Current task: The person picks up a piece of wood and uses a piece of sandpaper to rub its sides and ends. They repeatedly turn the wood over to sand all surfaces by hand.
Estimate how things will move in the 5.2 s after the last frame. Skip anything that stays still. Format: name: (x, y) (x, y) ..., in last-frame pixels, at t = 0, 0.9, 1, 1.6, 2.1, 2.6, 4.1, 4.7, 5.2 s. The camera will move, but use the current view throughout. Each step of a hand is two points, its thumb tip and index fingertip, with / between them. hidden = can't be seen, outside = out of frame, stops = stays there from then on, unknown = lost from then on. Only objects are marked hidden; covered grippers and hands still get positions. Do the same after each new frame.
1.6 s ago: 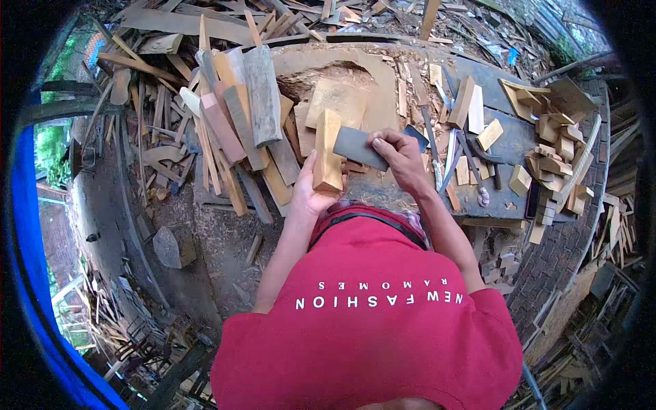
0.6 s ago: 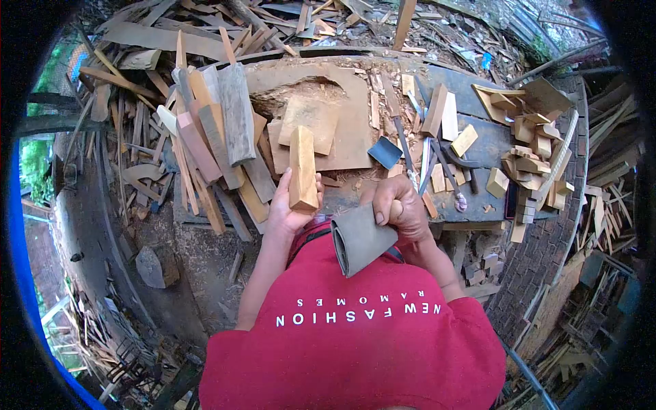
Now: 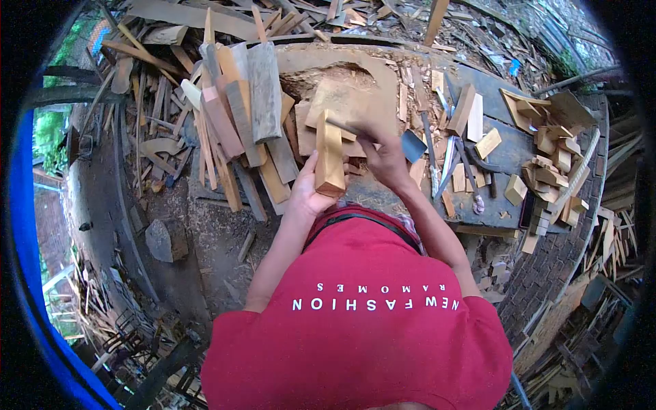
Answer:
folded gray sandpaper: (346, 127) (327, 174) (322, 150) (329, 170) (324, 137) (320, 110) (321, 142) (337, 119) (339, 122)
right hand: (359, 141)/(354, 125) (352, 192)/(337, 171) (345, 174)/(332, 154) (357, 191)/(339, 174) (350, 156)/(330, 140) (335, 126)/(323, 113) (348, 161)/(331, 146) (341, 148)/(337, 120) (348, 140)/(342, 119)

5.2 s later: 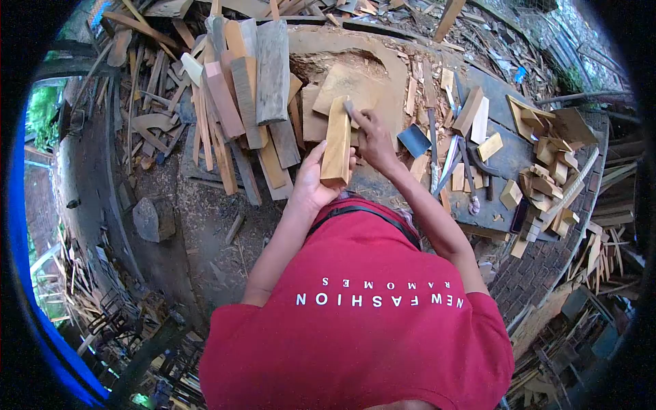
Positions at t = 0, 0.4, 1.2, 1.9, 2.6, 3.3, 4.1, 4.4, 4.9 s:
yellowish rectangular wooden block: (338, 141) (335, 138) (337, 133) (347, 119) (360, 87) (367, 62) (384, 67) (383, 78) (353, 90)
folded gray sandpaper: (351, 111) (335, 156) (343, 103) (346, 100) (358, 92) (359, 98) (381, 70) (386, 55) (352, 98)
left hand: (324, 140)/(346, 143) (319, 139)/(336, 141) (321, 130)/(339, 133) (332, 119)/(350, 120) (344, 86)/(362, 89) (353, 61)/(372, 72) (363, 65)/(386, 76) (362, 73)/(386, 85) (341, 92)/(356, 95)
right hand: (359, 130)/(355, 107) (358, 180)/(340, 157) (360, 125)/(346, 106) (360, 125)/(350, 104) (376, 116)/(362, 98) (379, 116)/(361, 99) (402, 91)/(384, 73) (402, 78)/(389, 59) (369, 116)/(354, 100)

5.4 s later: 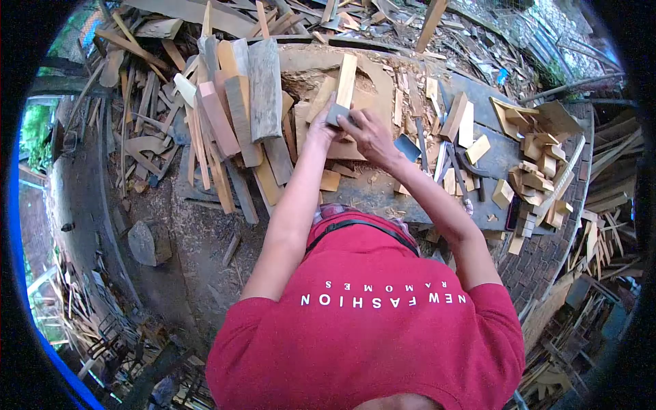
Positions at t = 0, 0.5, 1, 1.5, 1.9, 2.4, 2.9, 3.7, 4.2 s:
folded gray sandpaper: (339, 115) (340, 90) (345, 67) (340, 79) (339, 105) (347, 63) (344, 87) (347, 74) (344, 98)
right hand: (356, 133)/(341, 116) (358, 102)/(343, 91) (357, 80)/(347, 70) (357, 91)/(341, 80) (358, 118)/(342, 106) (357, 75)/(349, 66) (360, 99)/(347, 88) (360, 85)/(347, 73) (360, 111)/(346, 98)

